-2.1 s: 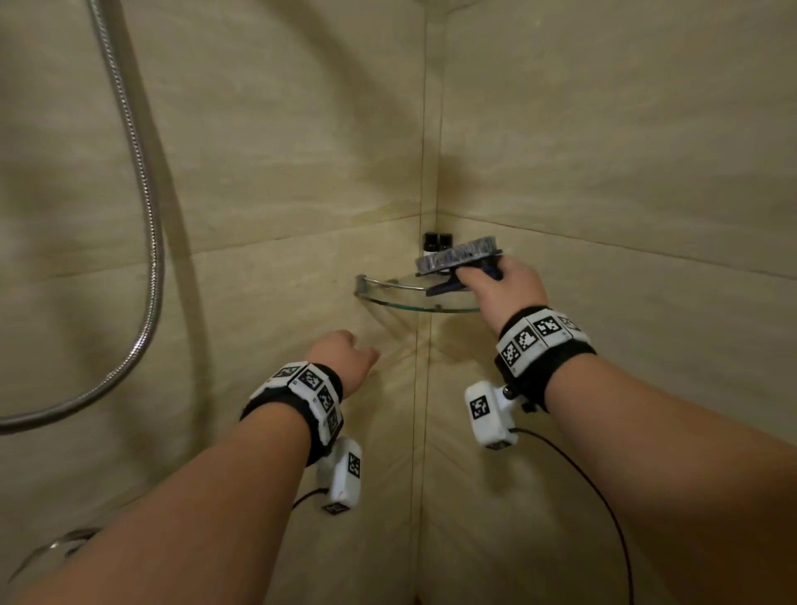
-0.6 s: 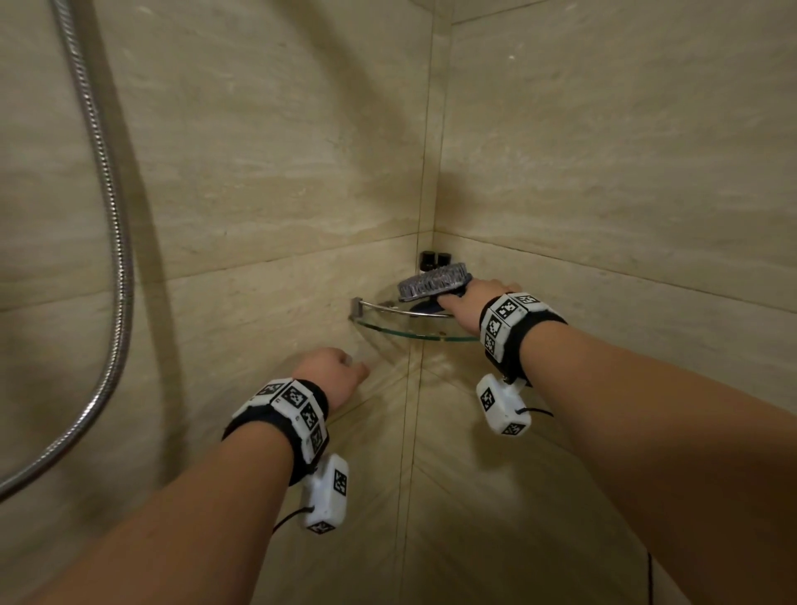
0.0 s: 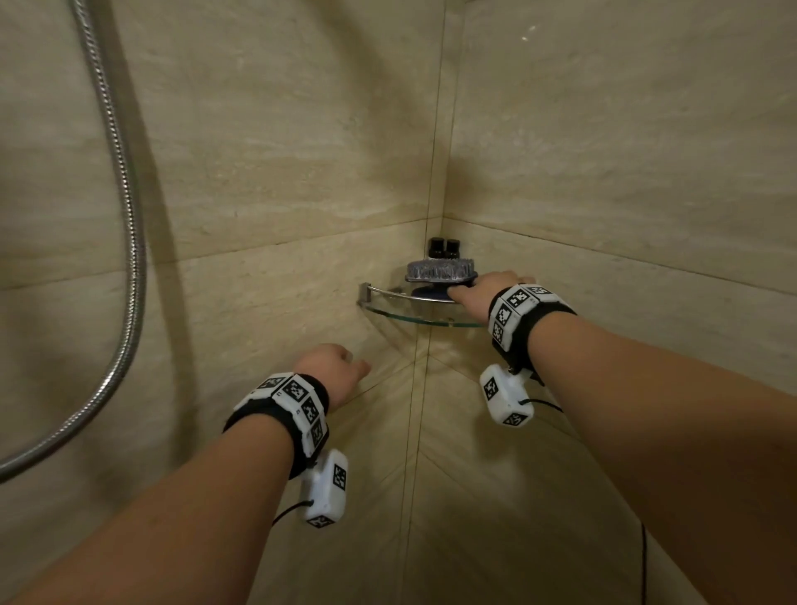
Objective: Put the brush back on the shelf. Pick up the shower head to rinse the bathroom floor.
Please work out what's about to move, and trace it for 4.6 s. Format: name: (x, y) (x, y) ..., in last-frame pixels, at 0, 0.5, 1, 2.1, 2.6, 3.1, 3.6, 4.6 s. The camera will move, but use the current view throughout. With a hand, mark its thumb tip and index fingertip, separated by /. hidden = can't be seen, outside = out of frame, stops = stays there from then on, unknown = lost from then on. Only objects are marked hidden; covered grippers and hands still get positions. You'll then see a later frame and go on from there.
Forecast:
left hand: (367, 358)/(347, 357) (366, 362)/(346, 362) (365, 361)/(345, 360) (300, 329)/(270, 329) (130, 279)/(114, 314) (18, 40)/(17, 92) outside outside
right hand: (452, 283)/(477, 306) (455, 292)/(472, 309) (465, 291)/(479, 311) (414, 213)/(411, 222) (301, 145)/(303, 160) outside outside outside

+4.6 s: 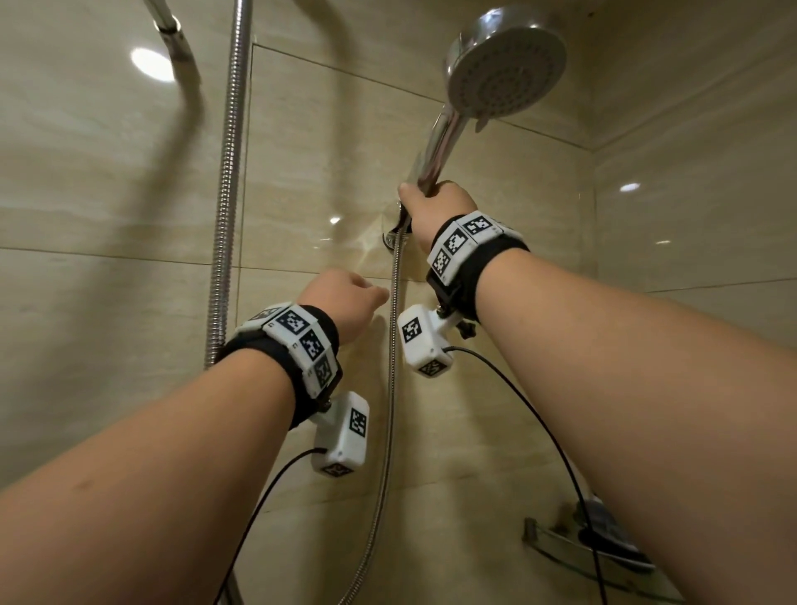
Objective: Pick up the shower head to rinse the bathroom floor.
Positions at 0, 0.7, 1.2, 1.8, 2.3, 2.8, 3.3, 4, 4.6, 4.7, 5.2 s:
chrome handheld shower head: (461, 110) (457, 110) (456, 107) (444, 95) (460, 67) (469, 108) (460, 270) outside outside outside outside
left hand: (387, 283)/(382, 294) (368, 286)/(363, 297) (362, 290)/(357, 301) (355, 297)/(350, 301) (365, 301)/(353, 304) (380, 318)/(353, 308) (397, 406)/(376, 395) outside outside outside outside
right hand: (406, 179)/(417, 197) (420, 170)/(422, 175) (416, 167)/(433, 167) (408, 161)/(432, 159) (428, 122)/(444, 130) (437, 189)/(461, 187) (482, 331)/(507, 317) outside outside outside outside

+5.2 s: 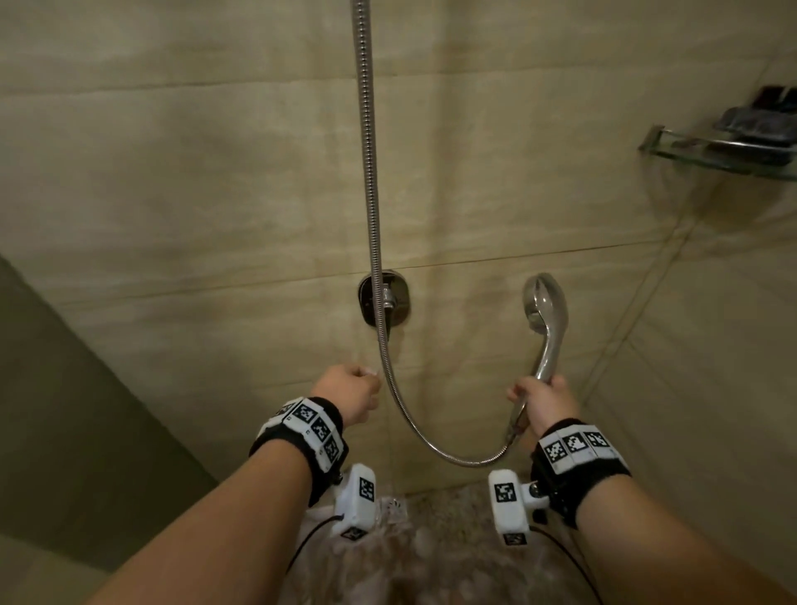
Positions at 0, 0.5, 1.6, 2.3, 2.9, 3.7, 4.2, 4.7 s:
chrome handheld shower head: (553, 327) (557, 351) (555, 353) (545, 364) (559, 371) (586, 410) (583, 442) (583, 442)
left hand: (381, 381)/(381, 382) (374, 349)/(376, 353) (383, 346)/(383, 345) (395, 346)/(395, 340) (390, 347)/(389, 340) (482, 416)/(483, 426) (502, 383)/(503, 380) (501, 419)/(508, 417)
right hand: (518, 385)/(526, 381) (513, 397)/(522, 397) (516, 397)/(525, 393) (504, 405)/(514, 401) (511, 416)/(522, 412) (536, 459)/(550, 454) (549, 504)/(559, 499) (547, 500)/(565, 499)

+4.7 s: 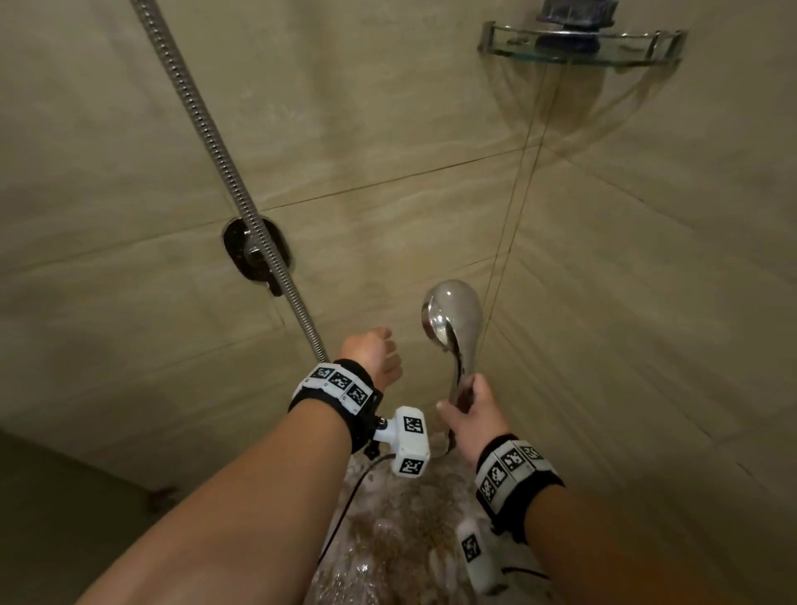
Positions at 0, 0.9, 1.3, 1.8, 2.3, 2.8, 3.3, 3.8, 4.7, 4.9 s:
chrome handheld shower head: (461, 342) (316, 395) (229, 429) (179, 448) (186, 428) (178, 422) (162, 436) (116, 464) outside outside
left hand: (387, 338)/(396, 337) (186, 466)/(203, 487) (119, 559)/(85, 573) outside outside outside outside outside outside outside
right hand: (437, 400)/(451, 395) (313, 439)/(318, 426) (226, 477)/(234, 462) (179, 500)/(193, 493) (186, 475)/(201, 468) (179, 468)/(199, 461) (166, 480)/(182, 473) (121, 511)/(139, 510) outside outside

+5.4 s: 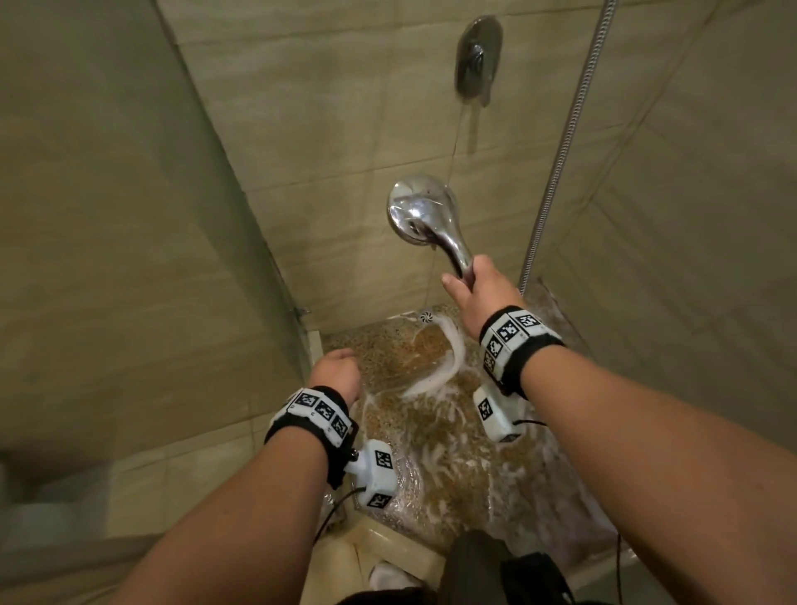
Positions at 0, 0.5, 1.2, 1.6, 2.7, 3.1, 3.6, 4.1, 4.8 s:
chrome handheld shower head: (442, 233) (444, 248) (457, 285) (442, 293) (417, 329) (419, 339) (415, 352) (412, 361) (405, 361)
left hand: (350, 367)/(357, 352) (352, 365)/(359, 346) (351, 443)/(355, 424) (359, 434)/(363, 417) (338, 463)/(349, 442) (342, 467)/(352, 444) (338, 466)/(352, 453) (340, 475)/(351, 451) (336, 473)/(342, 455)
right hand: (444, 273)/(465, 285) (450, 286)/(474, 300) (463, 329)/(489, 343) (454, 340)/(482, 351) (441, 364)/(466, 369) (444, 373)/(470, 378) (441, 385)/(465, 388) (439, 395)/(466, 397) (433, 393)/(458, 393)

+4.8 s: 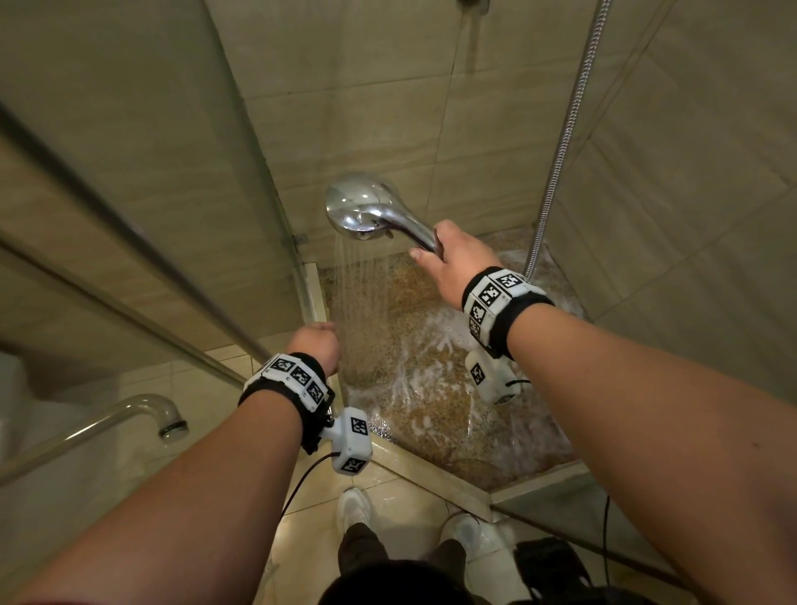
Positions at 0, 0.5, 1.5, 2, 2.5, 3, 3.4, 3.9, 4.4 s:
chrome handheld shower head: (390, 218) (395, 229) (420, 246) (445, 255) (432, 242) (416, 242) (437, 245) (459, 246) (472, 252)
left hand: (329, 338)/(334, 328) (332, 340)/(345, 330) (361, 311)/(344, 287) (404, 293)/(375, 249) (402, 277)/(381, 242) (419, 266)/(346, 215) (438, 267)/(380, 213) (459, 268)/(404, 214) (465, 275)/(425, 212)
right hand: (413, 246)/(436, 251) (420, 257)/(443, 261) (449, 270)/(471, 271) (473, 278)/(498, 281) (460, 265)/(484, 269) (445, 268)/(468, 271) (464, 269)/(487, 272) (486, 270)/(506, 274) (498, 276)/(524, 282)

